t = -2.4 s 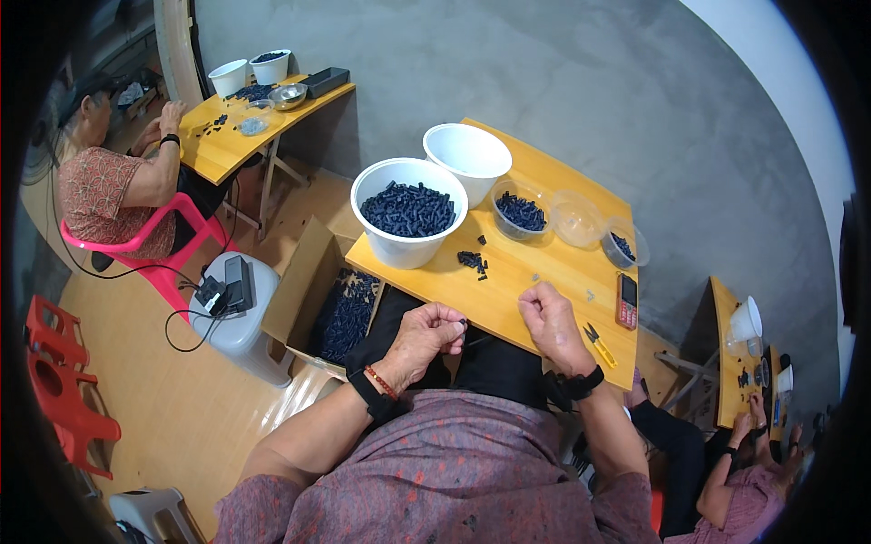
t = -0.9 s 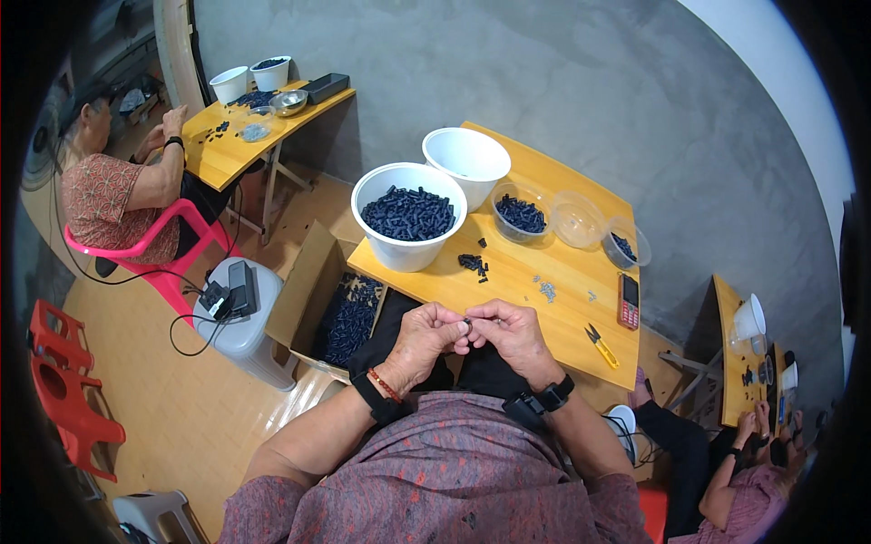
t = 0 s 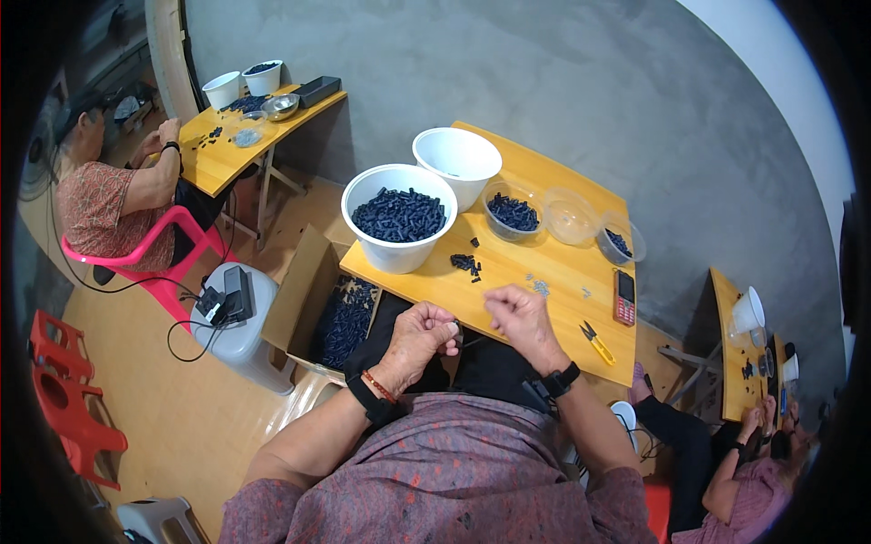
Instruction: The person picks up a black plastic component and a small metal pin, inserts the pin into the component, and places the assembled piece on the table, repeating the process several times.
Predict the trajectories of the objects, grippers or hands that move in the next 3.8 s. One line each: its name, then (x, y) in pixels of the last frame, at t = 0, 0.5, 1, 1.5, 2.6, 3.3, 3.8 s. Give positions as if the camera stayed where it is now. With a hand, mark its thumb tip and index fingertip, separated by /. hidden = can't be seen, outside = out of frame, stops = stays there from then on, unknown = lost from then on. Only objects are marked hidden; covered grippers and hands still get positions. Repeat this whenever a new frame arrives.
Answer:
small black plastic pin: (475, 280) (474, 272) (476, 312) (463, 322) hidden hidden hidden
left hand: (456, 326)/(452, 321) (444, 315)/(444, 311) (455, 323)/(455, 317) (458, 325)/(458, 321) (456, 328)/(458, 328) (430, 304)/(432, 308) (398, 292)/(398, 293)
right hand: (487, 310)/(483, 307) (486, 285)/(483, 283) (483, 313)/(481, 311) (469, 319)/(466, 312) (468, 331)/(461, 322) (487, 307)/(483, 297) (510, 302)/(507, 295)

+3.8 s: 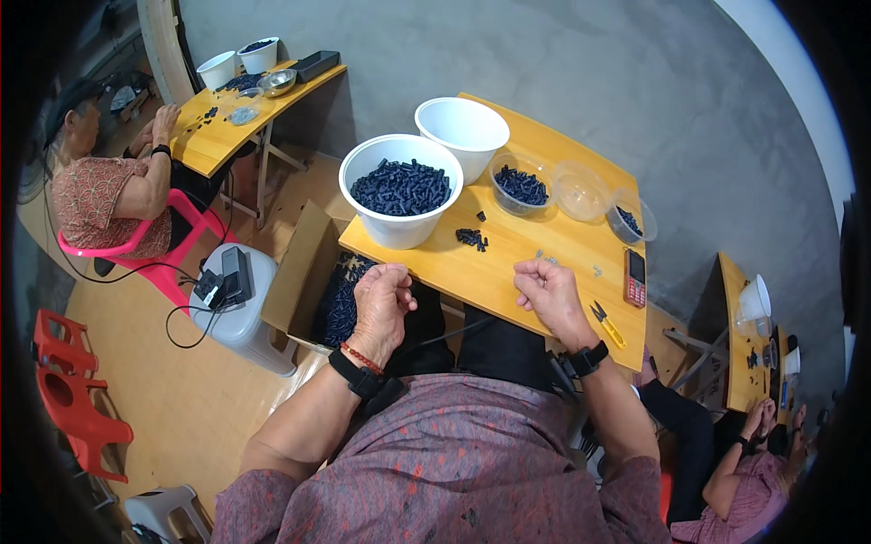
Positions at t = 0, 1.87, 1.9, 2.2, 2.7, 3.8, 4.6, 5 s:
black plastic tube: hidden (441, 293) (441, 294) (444, 295) (442, 294) (446, 296) (357, 274) (320, 264)
left hand: (401, 269)/(401, 270) (438, 296)/(438, 294) (439, 297)/(439, 295) (442, 297)/(444, 294) (441, 302)/(440, 300) (434, 297)/(445, 303) (437, 314)/(437, 316) (315, 266)/(333, 274)
right hand: (518, 279)/(516, 272) (470, 288)/(468, 281) (467, 291)/(466, 284) (463, 289)/(458, 280) (458, 294)/(448, 281) (444, 309)/(448, 279) (447, 331)/(447, 298) (532, 292)/(534, 285)

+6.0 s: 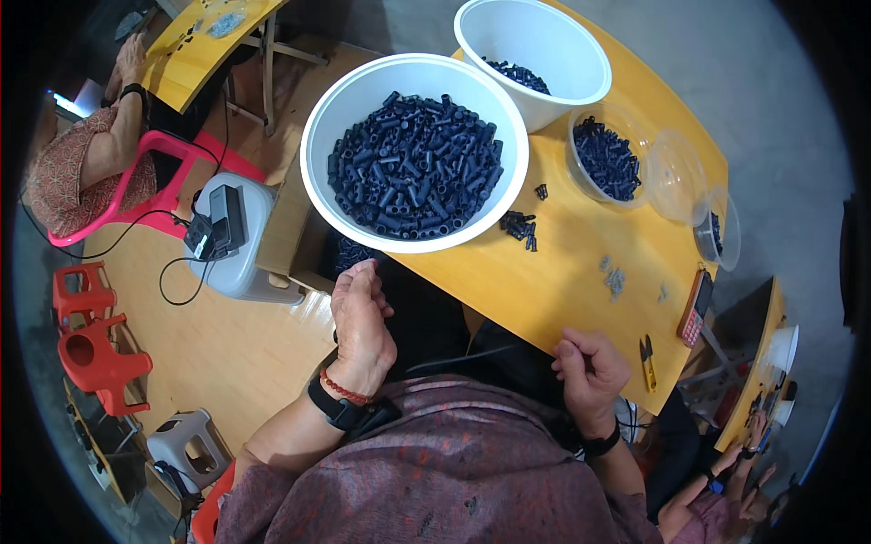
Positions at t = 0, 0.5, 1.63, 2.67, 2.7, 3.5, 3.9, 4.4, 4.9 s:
left hand: (366, 264)/(374, 263) (352, 259)/(356, 268) (359, 253)/(370, 252) (379, 231)/(384, 232) (378, 230)/(383, 232) (386, 276)/(381, 276) (459, 315)/(452, 309) (469, 281)/(462, 274) (457, 281)/(452, 275)

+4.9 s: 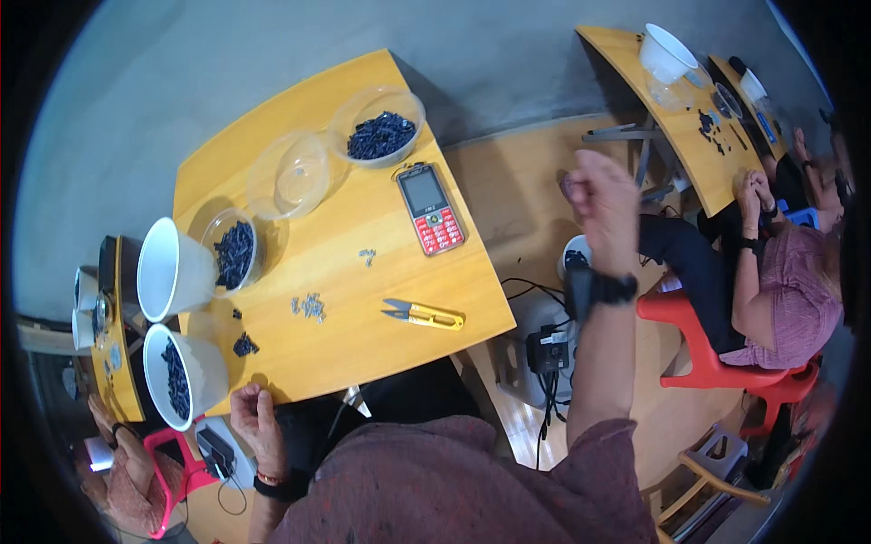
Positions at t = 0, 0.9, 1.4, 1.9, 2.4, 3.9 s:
left hand: (264, 394)/(259, 394) (272, 409)/(261, 408) (273, 403)/(260, 406) (276, 406)/(260, 397) (286, 396)/(276, 397) (279, 382)/(253, 351)
right hand: (585, 162)/(582, 159) (518, 271)/(525, 272) (516, 276)/(521, 277) (503, 238)/(505, 234) (566, 206)/(565, 197) (312, 360)/(309, 350)

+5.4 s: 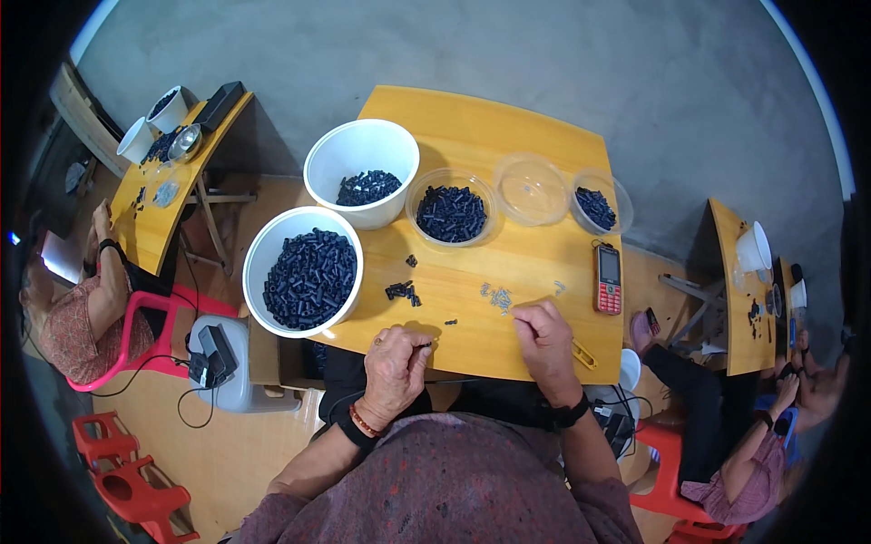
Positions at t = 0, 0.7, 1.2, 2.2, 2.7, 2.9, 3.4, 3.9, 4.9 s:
black plastic tube: (427, 345) (418, 345) (423, 354) (433, 357) (431, 358) (431, 370) (417, 358) stops
small black plastic pin: (450, 322) (450, 322) (450, 322) (450, 322) (450, 322) (450, 322) (449, 324) (421, 357) hidden
left hand: (425, 348)/(425, 343) (417, 352)/(414, 345) (421, 358)/(425, 351) (428, 358)/(428, 358) (427, 358)/(427, 358) (427, 368)/(427, 366) (411, 359)/(417, 354) stops
right hand: (521, 320)/(521, 317) (503, 335)/(504, 332) (456, 358)/(455, 355) (444, 355)/(442, 356) (445, 359)/(441, 357) (445, 371)/(438, 366) (465, 323)/(462, 320) (435, 356)/(434, 354) (424, 353)/(417, 355)

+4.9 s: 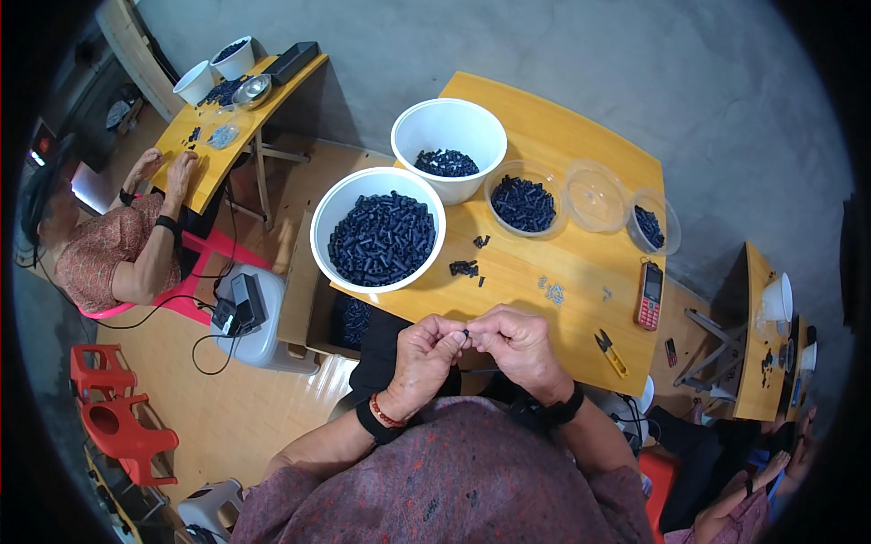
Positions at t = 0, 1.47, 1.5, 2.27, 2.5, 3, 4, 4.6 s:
black plastic tube: hidden hidden hidden hidden hidden (472, 271) (478, 309) hidden
left hand: (461, 336)/(464, 336) (462, 333)/(467, 334) (461, 332)/(467, 333) (462, 347)/(465, 348) (456, 347)/(458, 350) (341, 313)/(346, 314) (409, 331)/(404, 331) (474, 366)/(474, 364)
right hand: (478, 332)/(472, 332) (474, 343)/(474, 327) (473, 343)/(474, 323) (466, 351)/(472, 345) (460, 352)/(468, 350) (489, 281)/(485, 274) (484, 315)/(484, 308) (478, 368)/(475, 367)

